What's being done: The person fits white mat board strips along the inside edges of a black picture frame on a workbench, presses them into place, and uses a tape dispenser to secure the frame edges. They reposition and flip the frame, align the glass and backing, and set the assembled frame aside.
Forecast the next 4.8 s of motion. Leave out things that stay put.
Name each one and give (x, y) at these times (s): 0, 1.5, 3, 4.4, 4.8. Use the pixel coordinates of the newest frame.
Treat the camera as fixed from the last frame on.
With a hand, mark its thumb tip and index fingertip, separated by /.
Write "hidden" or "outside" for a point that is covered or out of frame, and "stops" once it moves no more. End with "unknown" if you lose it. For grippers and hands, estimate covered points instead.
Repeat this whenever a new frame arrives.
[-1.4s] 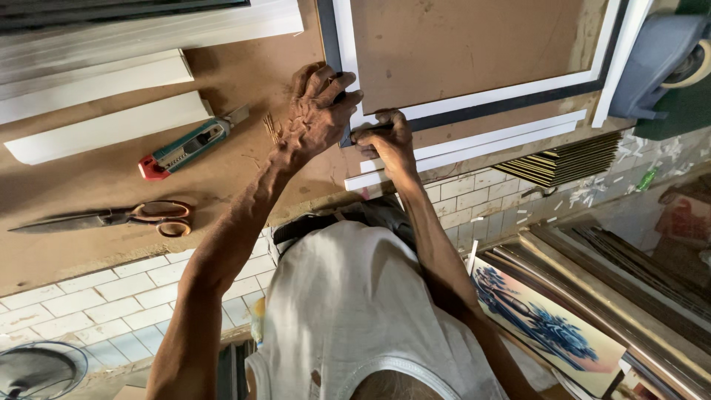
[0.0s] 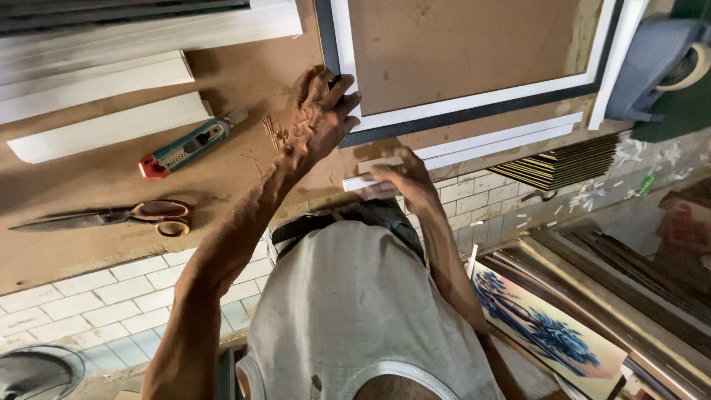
black picture frame with white mat border: (469, 44) (469, 44) (463, 24) outside outside
left hand: (355, 121)/(356, 97) (360, 121)/(354, 88) (335, 109)/(340, 90) outside outside
right hand: (376, 171)/(384, 155) (403, 187)/(407, 179) (503, 129)/(510, 116) outside outside

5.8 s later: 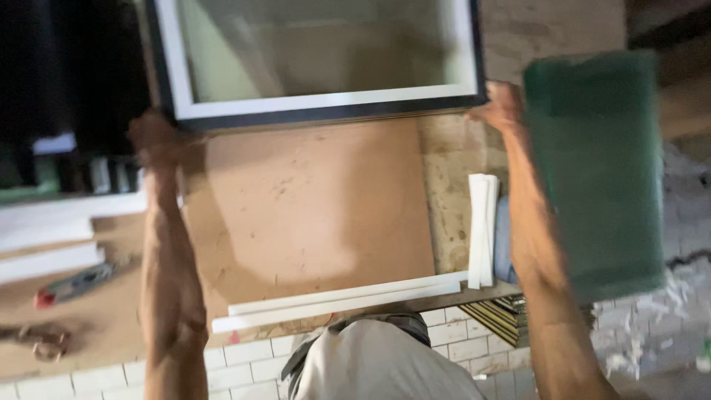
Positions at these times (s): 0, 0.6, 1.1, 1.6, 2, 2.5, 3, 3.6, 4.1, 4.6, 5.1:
black picture frame with white mat border: (322, 36) (319, 39) (320, 43) (317, 41) (329, 51) stops
gold-trimmed picture frame with black back: hidden hidden hidden hidden hidden hidden hidden (558, 343) (538, 374) outside outside
left hand: (217, 134)/(171, 123) (212, 130)/(173, 121) (213, 126)/(175, 118) (220, 136)/(178, 122) (228, 177)/(201, 167) (381, 304)/(380, 293) (402, 347)/(405, 341) (421, 388)/(422, 377) (415, 372)/(414, 357) (409, 357)/(413, 346) outside
right hand: (456, 114)/(474, 90) (461, 114)/(484, 76) (462, 113)/(483, 79) (463, 113)/(484, 77) (434, 171)/(449, 144) (407, 351)/(415, 339) (494, 366)/(488, 360) (538, 342)/(537, 337) (515, 399)/(524, 389) outside outside

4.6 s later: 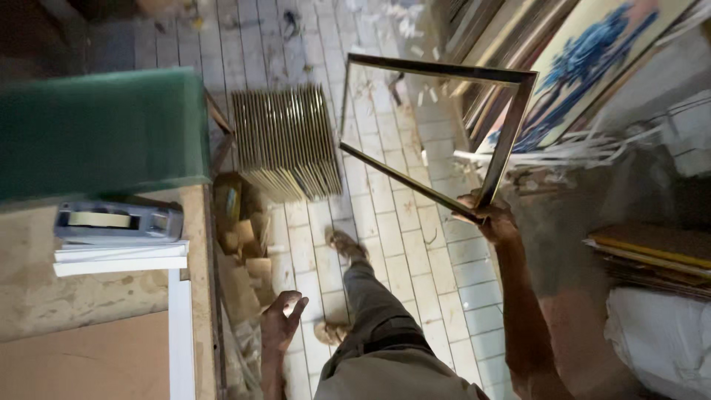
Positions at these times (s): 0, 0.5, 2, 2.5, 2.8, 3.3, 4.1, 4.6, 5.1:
gold-trimmed picture frame with black back: (431, 128) (355, 68) (227, 389) outside outside outside outside outside (169, 367)
left hand: (305, 300)/(297, 294) (389, 264)/(379, 240) (94, 280)/(104, 317) outside outside outside outside outside outside
right hand: (477, 211)/(473, 197) (397, 214)/(396, 207) (444, 191)/(397, 178) (369, 245)/(320, 256) (357, 242)/(309, 252) (356, 277)/(310, 282) (299, 262)/(255, 279) outside outside

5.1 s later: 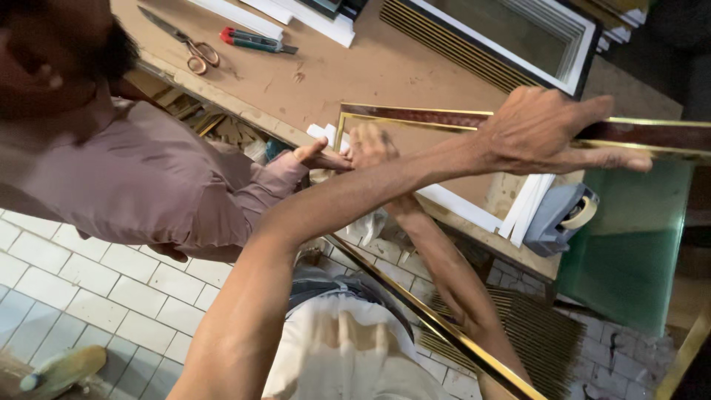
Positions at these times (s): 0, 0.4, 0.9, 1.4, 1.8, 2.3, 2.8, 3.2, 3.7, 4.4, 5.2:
gold-trimmed picture frame with black back: (511, 250) (513, 227) (551, 165) (554, 33) (405, 122) (427, 135) (435, 124) (425, 125) (422, 122) (442, 109) (442, 109)
clear glass pane: hidden hidden hidden hidden hidden hidden hidden hidden hidden (630, 262) (659, 237)
left hand: (616, 175)/(591, 127) (603, 150)/(573, 113) (631, 23)/(598, 17) outside (341, 16)/outside (320, 105)/(322, 101) (328, 130)/(328, 104) (315, 125)/(311, 111) (301, 121)/(304, 109) (371, 120)/(369, 101) (398, 149)/(399, 140)
right hand: (349, 162)/(358, 131) (321, 176)/(334, 159) (341, 176)/(342, 156) (466, 238)/(436, 233) (507, 255)/(501, 247) (521, 231)/(523, 226) (504, 232)/(523, 232) (511, 240)/(520, 234) (512, 251)/(518, 243) (591, 325)/(592, 333) (626, 340)/(615, 342)

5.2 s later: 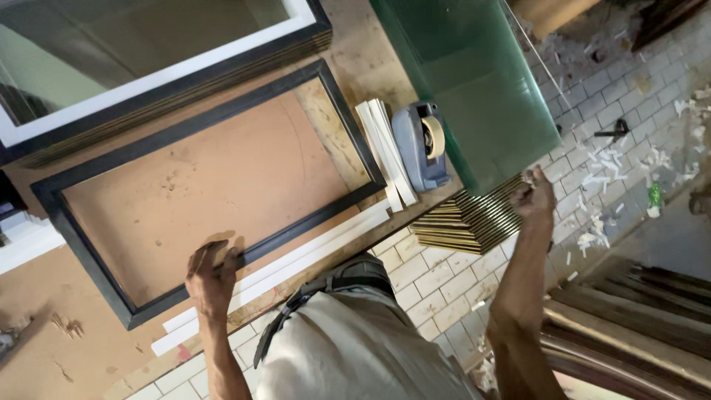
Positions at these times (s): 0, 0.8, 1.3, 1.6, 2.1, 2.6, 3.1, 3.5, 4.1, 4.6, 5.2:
clear glass pane: (494, 83) (276, 206) (229, 201) (223, 182) (219, 181) (231, 173) (217, 186) (217, 186) (217, 186) (222, 187) (223, 186)
left hand: (232, 250)/(223, 242) (69, 165)/(15, 145) (56, 279)/(47, 263) (106, 260)/(79, 256) (124, 241)/(86, 243) (152, 248)/(92, 248) (158, 260)/(117, 255) (162, 261)/(119, 259) (198, 267)/(119, 256) (124, 295)/(103, 284) (129, 303)/(126, 294)
right hand: (534, 161)/(529, 170) (589, 146)/(589, 160) (420, 142)/(426, 146) (365, 141)/(365, 119) (354, 139)/(352, 117) (351, 139)/(350, 118) (350, 149)/(355, 126) (352, 154)/(353, 122) (360, 168)/(362, 129) (381, 166)/(375, 134) (381, 164)/(380, 135)

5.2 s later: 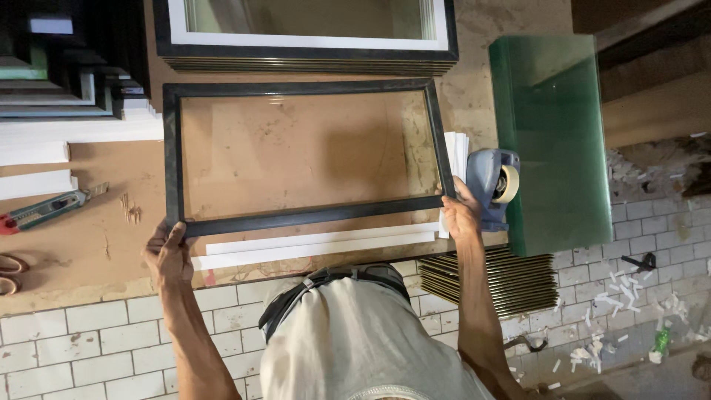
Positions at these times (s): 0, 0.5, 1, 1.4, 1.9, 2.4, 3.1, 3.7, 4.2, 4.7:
gold-trimmed picture frame with black back: (309, 156) (308, 154) (303, 148) (299, 155) (292, 159) (287, 158) (287, 159) (292, 163) (265, 168) (262, 157)
left hand: (180, 221)/(179, 212) (182, 220)/(178, 209) (187, 214)/(189, 210) (189, 212)/(195, 214) (196, 211)/(203, 211) (192, 212)/(186, 200) (188, 205)/(182, 198) (234, 225)/(233, 224) (249, 217)/(234, 237) (249, 211)/(240, 228)
right hand: (443, 197)/(451, 172) (439, 196)/(452, 174) (441, 191)/(446, 173) (406, 182)/(402, 175) (406, 176)/(406, 173) (395, 189)/(400, 177) (394, 192)/(399, 180) (283, 228)/(283, 222) (270, 241)/(273, 234) (256, 233)/(257, 229)

